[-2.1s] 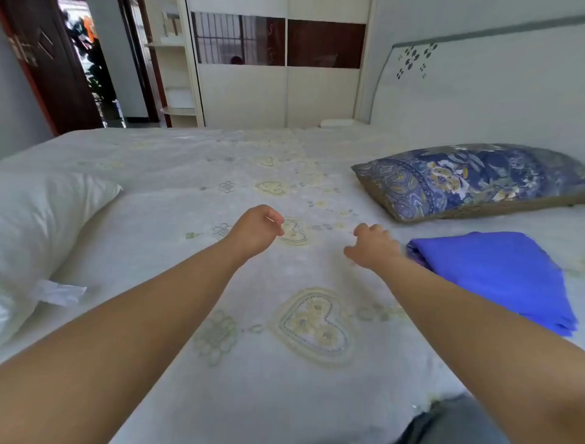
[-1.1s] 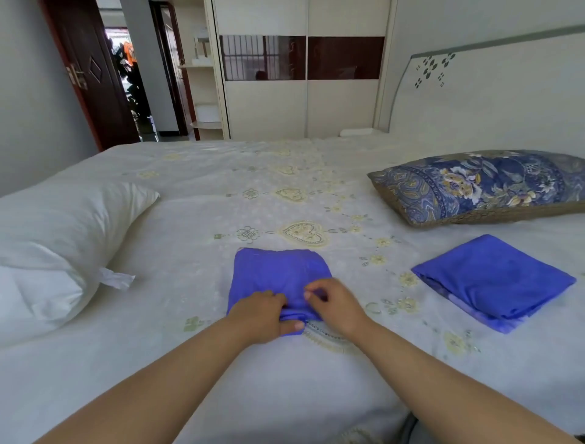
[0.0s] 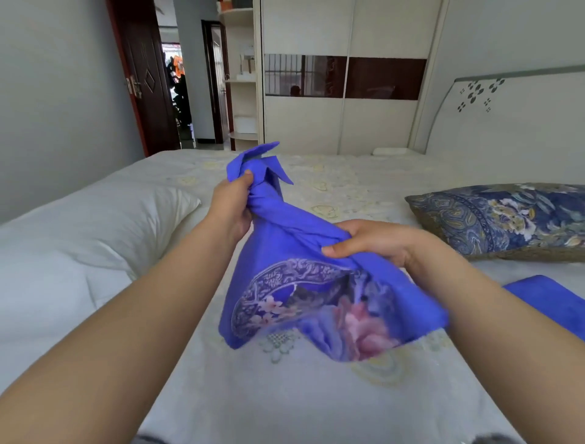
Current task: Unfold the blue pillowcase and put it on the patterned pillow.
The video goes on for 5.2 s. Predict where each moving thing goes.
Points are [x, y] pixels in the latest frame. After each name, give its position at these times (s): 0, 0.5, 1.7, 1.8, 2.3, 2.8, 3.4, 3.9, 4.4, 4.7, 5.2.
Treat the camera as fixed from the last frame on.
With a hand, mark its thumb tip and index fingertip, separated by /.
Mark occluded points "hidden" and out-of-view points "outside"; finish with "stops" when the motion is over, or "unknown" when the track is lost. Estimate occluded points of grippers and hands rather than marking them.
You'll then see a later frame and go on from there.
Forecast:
blue floral pillowcase: [306, 265] [307, 286] [302, 298] [298, 294] [303, 280] [273, 278] [268, 283] [276, 298] [246, 286] [238, 289] [222, 285]
blue paisley patterned pillow: [512, 220] [512, 220] [512, 220] [512, 220] [512, 220] [512, 220] [512, 220] [512, 220] [544, 218] [538, 219] [479, 235]
left hand: [255, 174]/[259, 174] [218, 250]/[236, 243] [115, 252]/[111, 251] [127, 251]/[124, 268] [107, 129]/[104, 141] [293, 292]/[273, 304] [238, 223]/[244, 227] [292, 247]/[287, 220] [382, 301]/[373, 294] [381, 308]/[365, 284] [358, 256]/[366, 229]
right hand: [319, 265]/[306, 254] [299, 334]/[332, 327] [445, 251]/[448, 250] [446, 247]/[449, 257] [440, 218]/[434, 221] [303, 310]/[320, 317] [283, 295]/[285, 296] [366, 256]/[370, 257] [472, 232]/[468, 248] [450, 230]/[454, 238] [393, 271]/[410, 247]

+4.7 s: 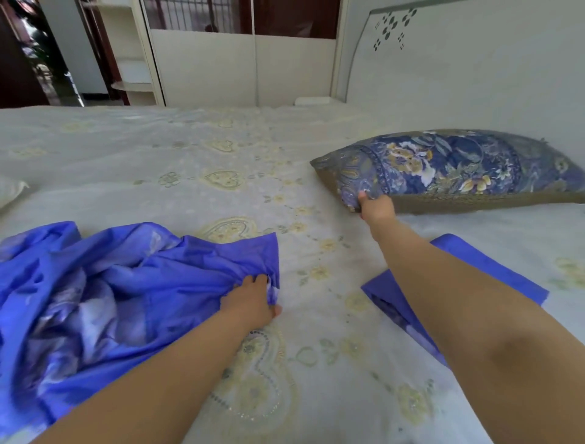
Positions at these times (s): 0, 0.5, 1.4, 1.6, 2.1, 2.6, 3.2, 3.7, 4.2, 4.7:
blue floral pillowcase: [114, 298] [90, 296] stops
blue paisley patterned pillow: [448, 171] [375, 228] [462, 355] hidden hidden outside [272, 393] outside outside outside
left hand: [280, 305]/[262, 274] [222, 255]/[227, 213] [125, 276]/[97, 220] outside [209, 424]/[210, 267] [242, 344]/[241, 291] [229, 348]/[226, 262] [237, 360]/[226, 296] [222, 381]/[205, 308] [26, 227]/[7, 219]
right hand: [357, 191]/[363, 201] [260, 280]/[288, 235] [336, 254]/[293, 169] [316, 342]/[305, 241] [286, 421]/[293, 389] [226, 397]/[277, 349] [228, 347]/[245, 262] [227, 351]/[232, 326] [212, 382]/[208, 305] [193, 290]/[220, 230]

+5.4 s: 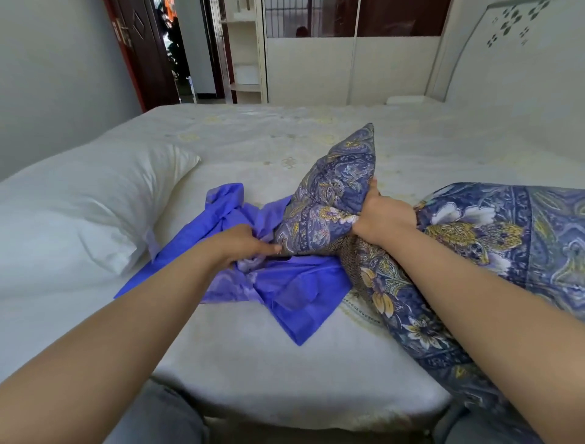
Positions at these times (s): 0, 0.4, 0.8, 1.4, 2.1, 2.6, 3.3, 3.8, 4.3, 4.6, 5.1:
blue floral pillowcase: [251, 270] [239, 263] [224, 261] [244, 274] [261, 269] [256, 253] [254, 218] [258, 242] [269, 238] [266, 262] [265, 210]
blue paisley patterned pillow: [439, 256] [435, 265] [433, 265] [447, 261] [458, 261] [455, 263] [447, 259] [444, 257] [446, 259] [446, 258] [449, 262]
left hand: [283, 249]/[260, 253] [230, 192]/[234, 193] [228, 169]/[230, 173] [288, 169]/[287, 169] [290, 168]/[293, 163] [266, 177]/[281, 165] [261, 162]/[249, 167] [184, 258]/[186, 261] [267, 229]/[259, 230] [303, 227]/[287, 190] [288, 224]/[271, 220]
right hand: [357, 218]/[376, 170] [325, 246]/[316, 194] [320, 261]/[285, 217] [304, 266]/[280, 212] [301, 264]/[285, 200] [302, 258]/[293, 190] [307, 253]/[306, 213] [305, 243]/[314, 220] [308, 243]/[316, 226] [305, 244]/[327, 230] [318, 234]/[321, 168]

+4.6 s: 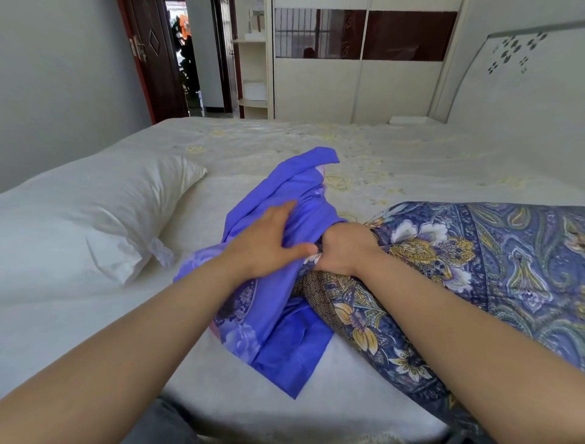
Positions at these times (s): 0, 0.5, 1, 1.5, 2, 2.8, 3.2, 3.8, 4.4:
blue floral pillowcase: [274, 279] [271, 228] [276, 236] [259, 198] [235, 212] [245, 208] [238, 216] [249, 211] [238, 221]
blue paisley patterned pillow: [448, 279] [451, 284] [441, 283] [397, 292] [356, 297] [356, 304] [355, 305] [363, 302] [368, 328]
left hand: [308, 244]/[293, 206] [292, 240]/[275, 234] [275, 256]/[262, 245] [206, 247]/[195, 228] [176, 261]/[170, 252] [230, 243]/[238, 230] [196, 265]/[196, 247] [226, 247]/[227, 239] [278, 245]/[253, 240]
right hand: [308, 259]/[330, 246] [321, 250]/[326, 186] [311, 242]/[336, 186] [304, 211]/[322, 158] [272, 232]/[296, 189] [273, 229]/[293, 182] [279, 227]/[299, 186] [293, 218]/[311, 180] [274, 246]/[286, 192]

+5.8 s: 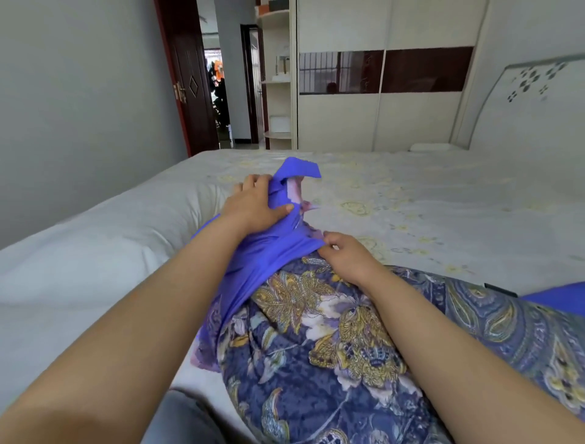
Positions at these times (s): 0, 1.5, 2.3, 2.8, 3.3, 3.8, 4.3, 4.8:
blue floral pillowcase: [261, 247] [248, 277] [246, 263] [248, 283] [243, 289] [240, 286] stops
blue paisley patterned pillow: [375, 343] [364, 384] [384, 288] [362, 283] [334, 289] stops
left hand: [288, 206]/[270, 183] [198, 203]/[193, 208] unknown
right hand: [316, 243]/[318, 253] [369, 293]/[414, 300] [346, 202]/[355, 188] [276, 284]/[290, 272] [265, 310]/[302, 302] [224, 321]/[244, 315] [257, 306]/[257, 319] [232, 320]/[243, 332]

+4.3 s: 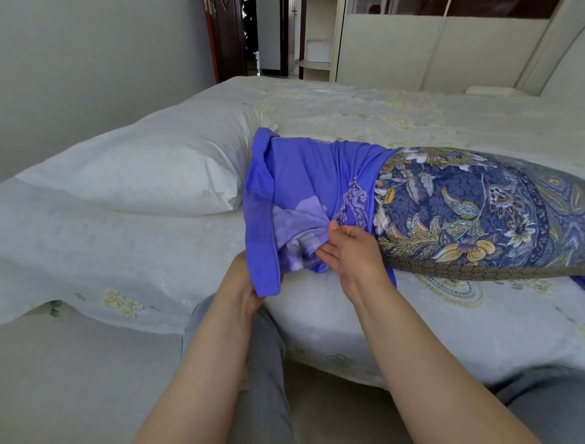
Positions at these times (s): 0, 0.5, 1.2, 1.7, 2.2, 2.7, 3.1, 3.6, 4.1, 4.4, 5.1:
blue floral pillowcase: [311, 201] [308, 203] [312, 184] [316, 184] [312, 182] [312, 183] [311, 182] [311, 191] [313, 195] [315, 196] [309, 195]
left hand: [269, 249]/[275, 245] [279, 233]/[269, 234] [327, 204]/[331, 189] [295, 214]/[301, 227] [296, 218]/[306, 225] [286, 214]/[301, 220] [298, 249]/[302, 247] [299, 258]/[304, 254] [286, 250]/[293, 244] [293, 253]/[296, 245] [263, 216]/[282, 223]
right hand: [327, 223]/[330, 234] [303, 233]/[314, 245] [318, 206]/[303, 219] [314, 205]/[310, 214] [317, 204]/[320, 216] [308, 201]/[308, 200] [307, 195]/[311, 205] [312, 199]/[307, 217] [306, 208]/[313, 224] [317, 211]/[324, 217] [314, 209]/[327, 223]

